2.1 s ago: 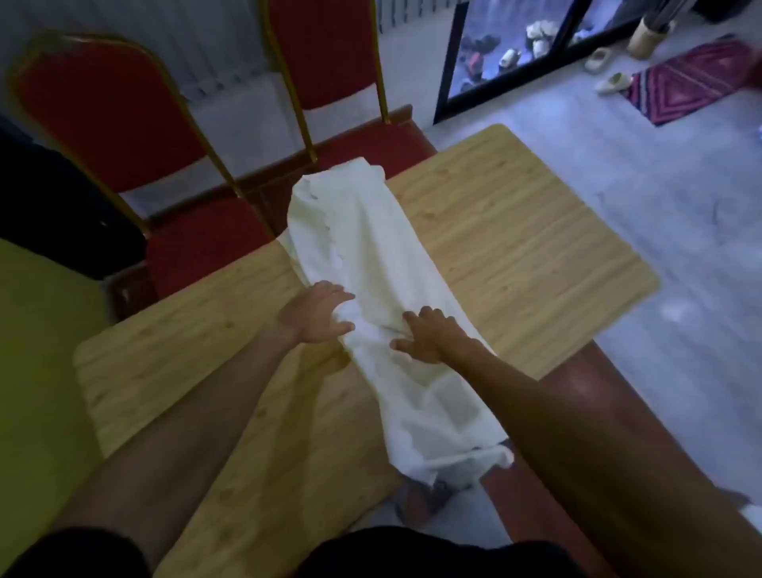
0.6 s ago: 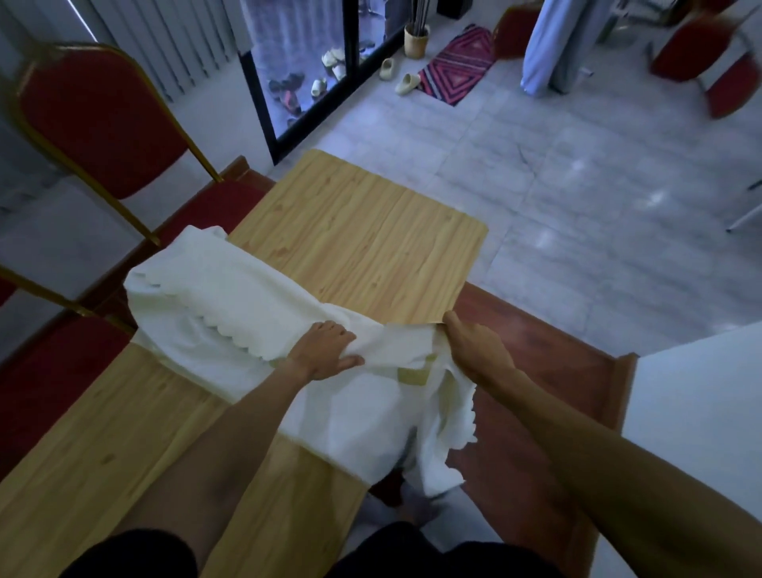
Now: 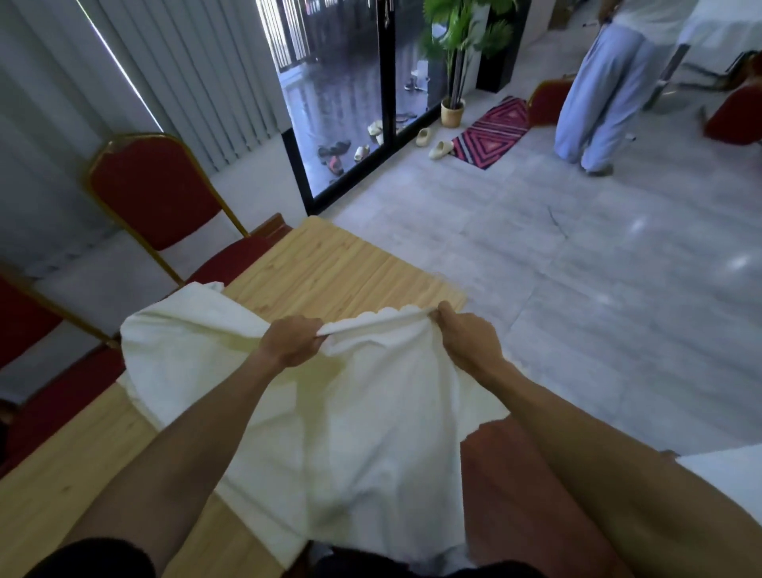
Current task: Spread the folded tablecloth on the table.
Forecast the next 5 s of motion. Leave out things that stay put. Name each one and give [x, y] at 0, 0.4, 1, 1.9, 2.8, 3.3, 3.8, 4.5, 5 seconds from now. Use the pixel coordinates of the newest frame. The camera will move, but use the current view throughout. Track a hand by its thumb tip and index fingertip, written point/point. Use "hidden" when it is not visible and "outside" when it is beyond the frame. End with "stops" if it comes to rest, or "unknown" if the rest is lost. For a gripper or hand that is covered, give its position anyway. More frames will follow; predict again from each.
white scalloped tablecloth: [321, 411] [345, 394] [333, 351] [343, 326] [344, 343] [344, 343] [329, 348] [317, 331] [316, 292]
left hand: [325, 329]/[313, 332] [346, 299]/[336, 305] [375, 247]/[368, 251] [424, 222]/[405, 222] [361, 273]/[326, 286] [330, 267]/[303, 280] [312, 263]/[290, 254] [290, 239]/[283, 240] [309, 179]/[303, 183]
right hand: [440, 316]/[443, 318] [459, 260]/[464, 260] [480, 212]/[485, 214] [485, 192]/[484, 195] [383, 226]/[370, 224] [360, 240]/[349, 232] [357, 251]/[342, 236] [353, 189]/[352, 199] [380, 170]/[380, 175]

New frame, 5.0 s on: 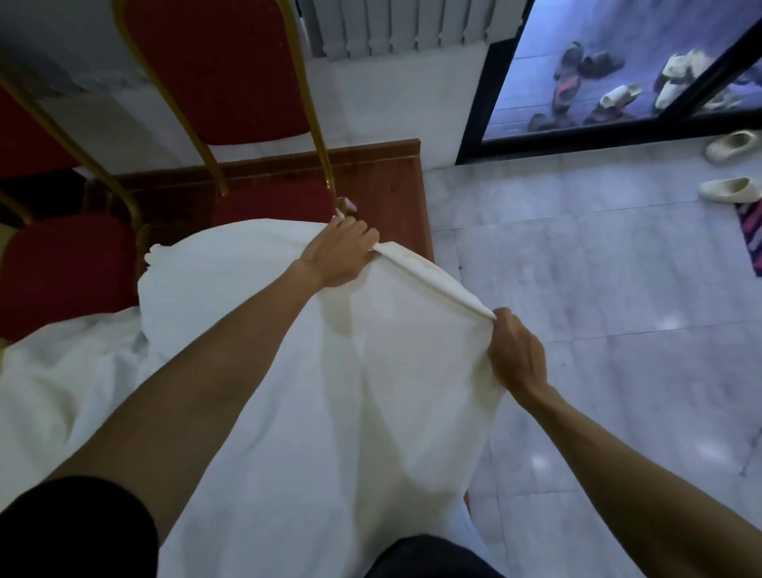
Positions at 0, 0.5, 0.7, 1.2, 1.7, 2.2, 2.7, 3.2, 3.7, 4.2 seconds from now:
white scalloped tablecloth: [268, 399] [231, 437] stops
left hand: [373, 251]/[365, 245] [362, 293]/[350, 260] [324, 322]/[306, 292] [143, 518]/[117, 488] outside outside outside outside outside outside
right hand: [502, 324]/[495, 328] [448, 321]/[465, 296] [407, 317]/[421, 288] [241, 379]/[240, 336] outside/[131, 535] outside outside outside outside/[72, 571] outside/[34, 562]

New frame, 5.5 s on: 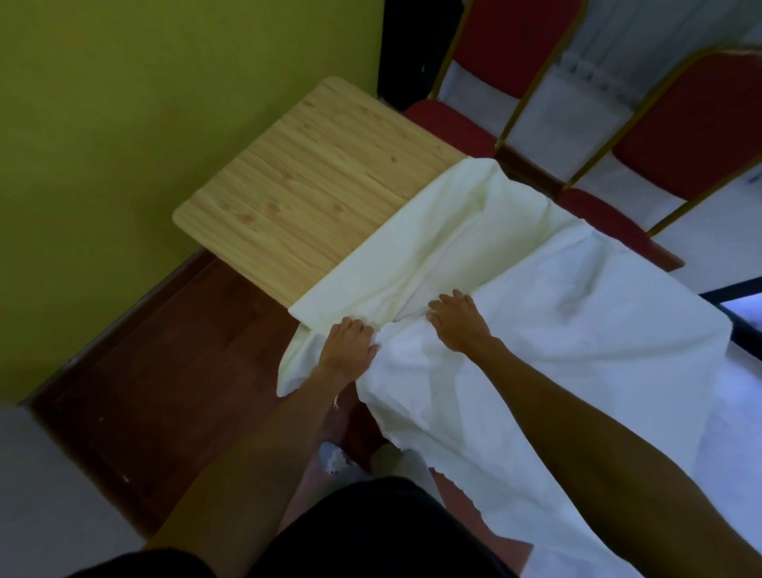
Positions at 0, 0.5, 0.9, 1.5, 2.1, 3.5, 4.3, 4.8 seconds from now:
white scalloped tablecloth: [512, 340] [514, 344] [494, 325] [431, 274] [346, 242] [423, 277] stops
left hand: [374, 350]/[364, 342] [358, 277]/[351, 280] [331, 214]/[329, 217] [203, 141]/[196, 148] [32, 59]/[32, 63] [141, 97]/[139, 85] [287, 157]/[298, 130] [323, 170]/[334, 135]
right hand: [432, 313]/[433, 306] [448, 279]/[448, 270] [480, 229]/[476, 224] [376, 110]/[377, 102] [245, 48]/[246, 43] [273, 129]/[299, 109] [356, 189]/[389, 174] [380, 175]/[414, 159]

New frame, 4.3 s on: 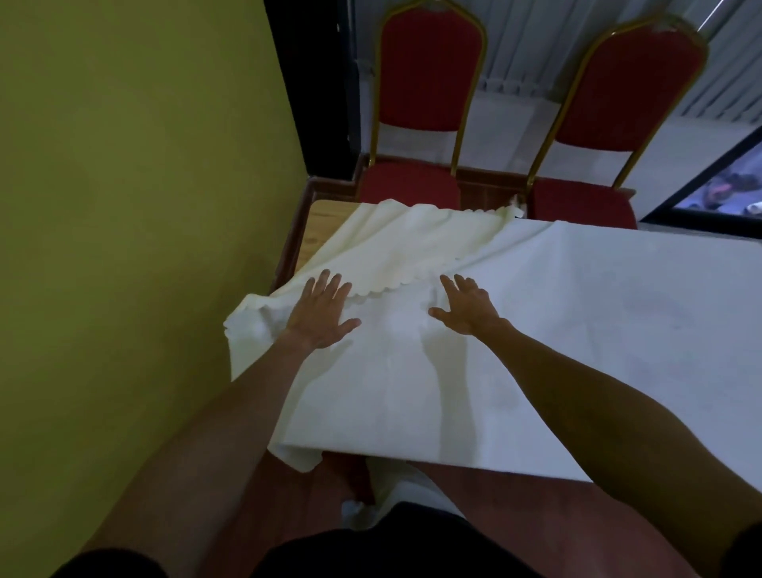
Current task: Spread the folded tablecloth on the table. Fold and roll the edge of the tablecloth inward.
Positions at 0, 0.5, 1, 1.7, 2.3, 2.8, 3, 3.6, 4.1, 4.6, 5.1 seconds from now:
white scalloped tablecloth: [524, 346] [524, 346] [494, 341] [464, 340] [380, 274] [383, 281] [487, 327] stops
left hand: [358, 317]/[347, 283] [372, 299]/[360, 259] [366, 290]/[358, 268] [309, 262]/[319, 245] [213, 197]/[214, 183] [201, 168]/[199, 162] [220, 165]/[217, 154] [295, 220]/[294, 210] [342, 331]/[336, 303] [344, 349]/[332, 315] [335, 367]/[322, 331]
right hand: [431, 308]/[446, 276] [425, 275]/[443, 244] [408, 255]/[428, 235] [397, 214]/[402, 210] [270, 86]/[272, 96] [259, 105]/[283, 108] [289, 135]/[303, 142] [359, 238]/[381, 237] [405, 322]/[426, 303] [405, 341]/[426, 317] [398, 356]/[419, 330]

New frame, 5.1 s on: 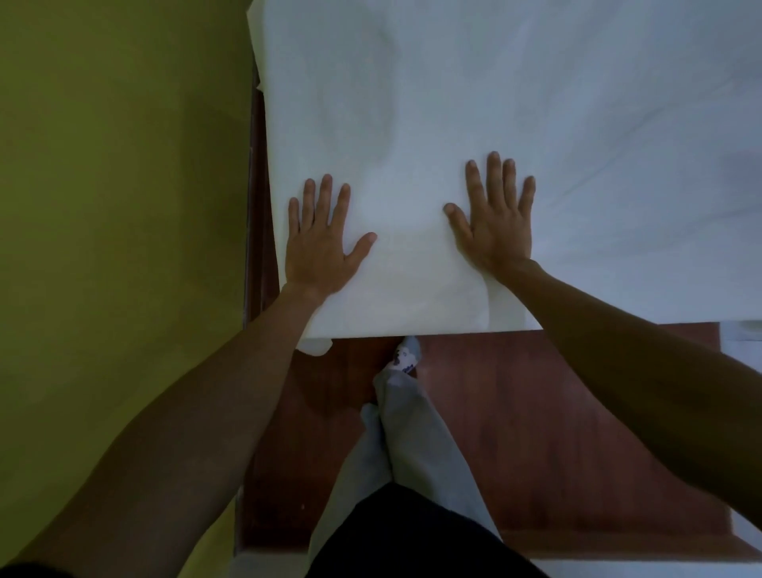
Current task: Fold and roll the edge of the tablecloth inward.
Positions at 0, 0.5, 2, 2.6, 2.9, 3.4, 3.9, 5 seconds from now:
left hand: [368, 234]/[340, 188] [369, 232]/[342, 188] [584, 244]/[568, 204] [608, 184]/[584, 144] [618, 115]/[592, 80] [631, 47]/[612, 11] [633, 46]/[614, 11] outside
right hand: [453, 206]/[477, 166] [453, 204]/[476, 165] [641, 250]/[643, 208] [652, 182]/[656, 142] [648, 113]/[651, 76] [711, 27]/outside [701, 55]/[687, 23] outside

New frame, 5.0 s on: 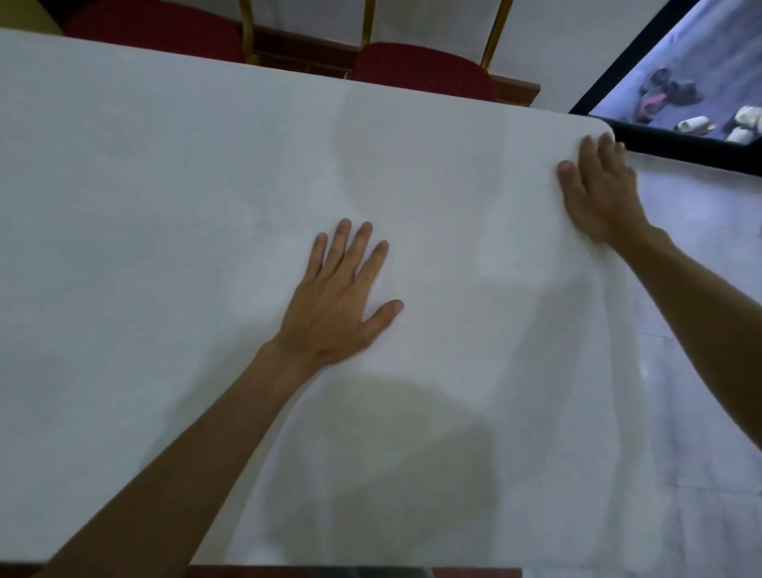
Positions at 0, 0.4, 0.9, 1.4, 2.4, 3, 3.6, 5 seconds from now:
white scalloped tablecloth: [292, 304] [292, 304] [292, 304] [292, 304] [292, 304] [292, 304] [315, 299] [313, 297]
left hand: [393, 298]/[375, 244] [374, 414]/[368, 361] [461, 525]/[443, 455] [567, 504]/[552, 441] [572, 259]/[559, 220] [582, 169]/[569, 134] [614, 140]/[590, 105] [617, 141]/[589, 106]
right hand: [563, 162]/[588, 141] [398, 474]/[401, 401] [503, 574]/[517, 496] [599, 567]/[608, 485] [594, 272]/[591, 231] [594, 167]/[597, 133] [596, 156]/[593, 124] [585, 163]/[582, 164]

